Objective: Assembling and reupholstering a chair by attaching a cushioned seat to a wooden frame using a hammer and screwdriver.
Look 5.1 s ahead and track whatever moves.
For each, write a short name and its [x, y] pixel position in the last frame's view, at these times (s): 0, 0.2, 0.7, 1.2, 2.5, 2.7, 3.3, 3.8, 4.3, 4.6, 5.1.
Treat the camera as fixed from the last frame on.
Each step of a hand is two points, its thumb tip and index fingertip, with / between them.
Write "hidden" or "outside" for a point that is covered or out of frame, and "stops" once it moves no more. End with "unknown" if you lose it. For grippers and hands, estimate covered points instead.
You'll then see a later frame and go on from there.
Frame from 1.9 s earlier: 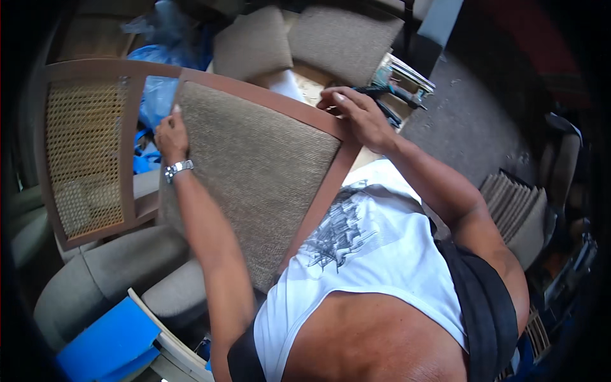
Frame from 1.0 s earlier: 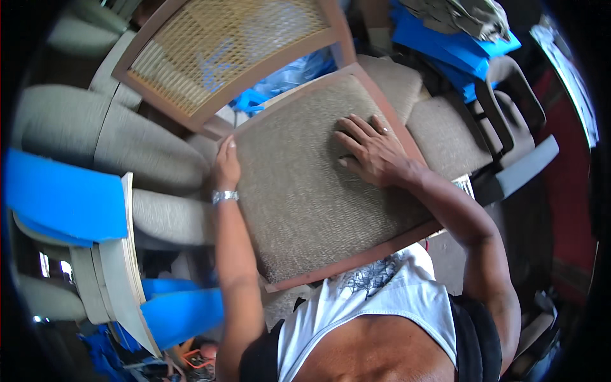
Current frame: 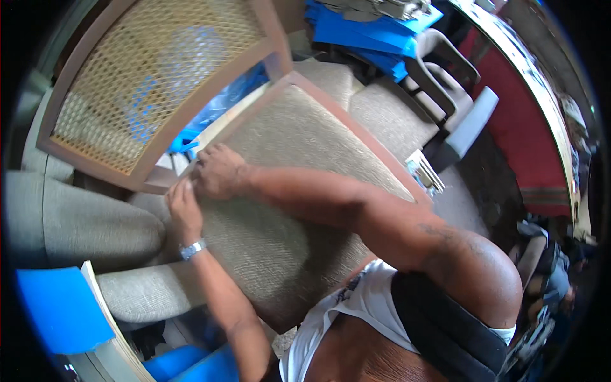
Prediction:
wooden chair frame with cane back: [205, 94] [203, 101] [222, 103] [211, 107] [344, 298] [344, 298] [265, 86] [262, 107] [274, 102] [300, 96] [255, 136]
grey-brown fabric seat cushion: [286, 191] [293, 191] [301, 213] [281, 216] [202, 212] [323, 103] [406, 60] [338, 83] stops
grey-brown fabric seat cushion: [391, 117] [391, 117] [391, 117] [391, 117] [391, 117] [391, 117] [391, 117] [391, 117] [386, 130] [391, 125] [469, 125]
left hand: [187, 183]/[187, 176] [187, 191]/[187, 184] [241, 170]/[224, 159] [222, 266]/[201, 260] outside outside/[154, 378] [392, 134]/[383, 119] [380, 150]/[368, 139] [374, 154]/[364, 145] [377, 158]/[370, 148] [354, 240]/[332, 217]
right hand: [200, 183]/[206, 170] [238, 212]/[231, 187] [405, 196]/[396, 186] [377, 232]/[382, 198] [433, 257]/[409, 211] [479, 185]/[466, 187] [440, 93]/[435, 92] [400, 119]/[409, 122] [420, 123]/[420, 134] [433, 117]/[426, 120] [518, 135]/[511, 132]

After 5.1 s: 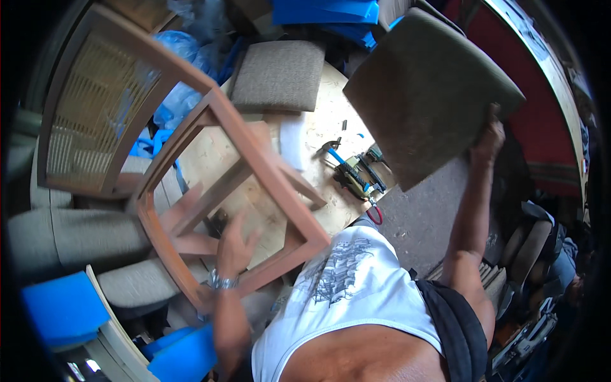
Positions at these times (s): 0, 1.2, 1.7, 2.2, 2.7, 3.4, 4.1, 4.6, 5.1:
wooden chair frame with cane back: [172, 153] [112, 182] [121, 168] [130, 190] [271, 282] [268, 258] [143, 173] [141, 187] [125, 197]
grey-brown fabric seat cushion: [430, 95] [198, 265] [216, 251] [226, 253] [216, 247] [218, 255] [238, 240] [232, 252] [217, 261]
left hand: [260, 230]/[245, 209] [166, 290]/[173, 291] [175, 274]/[167, 266] [232, 327]/[197, 304] [228, 309]/[198, 302] [217, 310]/[208, 299] [218, 317]/[212, 307] [274, 299]/[226, 278] [265, 312]/[230, 290]
right hand: [491, 106]/[485, 102] [278, 286]/[269, 275] [287, 272]/[295, 291] [337, 255]/[357, 214] [332, 233]/[338, 196] [317, 239]/[312, 204] [329, 256]/[331, 208] [328, 266]/[337, 217] [264, 266]/[258, 233]

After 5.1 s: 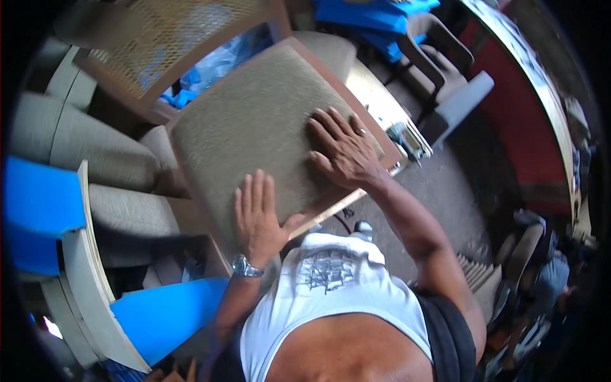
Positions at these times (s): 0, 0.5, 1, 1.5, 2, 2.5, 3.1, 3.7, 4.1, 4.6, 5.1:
wooden chair frame with cane back: [196, 55] [199, 50] [243, 40] [218, 51] [218, 45] [232, 44] [317, 202] [333, 200] [333, 194] [337, 197] [350, 199]
grey-brown fabric seat cushion: [267, 143] [248, 141] [254, 142] [254, 147] [265, 141] [267, 151] [290, 193] [338, 186] [338, 180] [345, 180] [353, 182]
left hand: [303, 221]/[269, 184] [220, 142]/[198, 123] [181, 118]/[171, 116] [227, 215]/[226, 201] [227, 215]/[231, 206] [225, 218]/[231, 211] [258, 260]/[240, 253] [281, 262]/[263, 254] [278, 256]/[264, 252] [286, 262]/[266, 251] [297, 257]/[275, 252]
right hand: [319, 157]/[320, 122] [325, 142]/[326, 110] [331, 128]/[331, 108] [350, 120]/[355, 101] [372, 100]/[375, 95] [368, 99]/[374, 98] [394, 169]/[394, 135] [415, 176]/[411, 150] [413, 169]/[418, 146] [427, 167]/[415, 154] [431, 172]/[421, 156]

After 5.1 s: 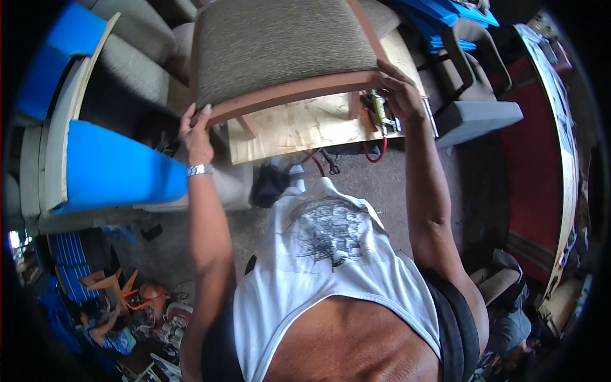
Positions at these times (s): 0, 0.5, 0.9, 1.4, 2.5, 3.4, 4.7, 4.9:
wooden chair frame with cane back: [291, 92] outside outside outside outside outside outside outside
grey-brown fabric seat cushion: [282, 48] [302, 37] [328, 33] [319, 21] [344, 13] [273, 29] [276, 25] [262, 23]
blue-handled claw hammer: hidden hidden [406, 86] [406, 86] [386, 63] [389, 74] [351, 53] [358, 40]
left hand: [207, 110]/[195, 104] [324, 62]/[316, 42] [374, 47]/[377, 35] [373, 40]/[374, 25] [382, 25]/[367, 25] [373, 19]/[356, 22] [374, 15]/[365, 17] outside
right hand: [381, 77]/[376, 63] [402, 54]/[386, 59] [402, 50]/[381, 64] [396, 49]/[378, 59] [392, 83]/[394, 78] [361, 106]/[369, 103] [342, 88]/[349, 92] [345, 90]/[352, 96]

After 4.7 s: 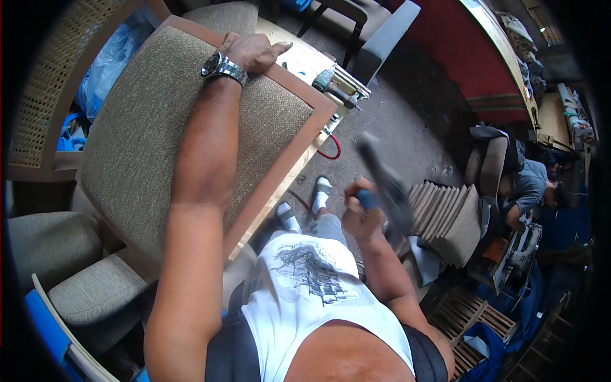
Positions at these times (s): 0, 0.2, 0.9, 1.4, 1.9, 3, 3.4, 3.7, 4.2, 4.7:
wooden chair frame with cane back: [76, 81] [56, 97] [84, 68] [44, 130] [43, 227] [30, 225] [32, 257] [35, 286] hidden hidden
grey-brown fabric seat cushion: [181, 138] [172, 157] [190, 134] [158, 183] [144, 238] [121, 228] [130, 261] [136, 289] [169, 368] outside
blue-handled claw hammer: [374, 194] [351, 150] [394, 203] [287, 269] [235, 345] [213, 347] [240, 361] outside outside outside
left hand: [280, 44]/[264, 49] [268, 28]/[254, 34] [168, 261]/[158, 258] [156, 286]/[163, 257] [152, 272]/[154, 244] [148, 252]/[149, 238] [147, 284]/[151, 252] [162, 306]/[162, 274] [185, 360]/[182, 334] outside
right hand: [348, 193]/[349, 184] [343, 184]/[348, 180] [370, 215]/[365, 200] [319, 242]/[316, 229] [268, 337]/[265, 319] [248, 350]/[254, 340] [267, 360]/[279, 352] outside outside outside

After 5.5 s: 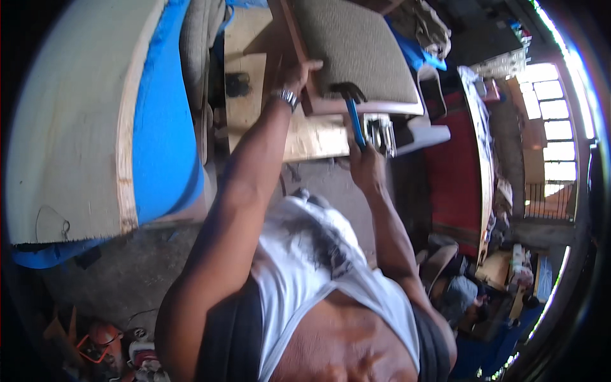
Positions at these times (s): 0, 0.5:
wooden chair frame with cane back: [305, 67] outside
grey-brown fabric seat cushion: [355, 50] [304, 3]
blue-handled claw hammer: [354, 117] [315, 285]
left hand: [317, 64]/[313, 65] [223, 37]/[226, 32]
right hand: [352, 149]/[359, 152] [287, 322]/[297, 315]

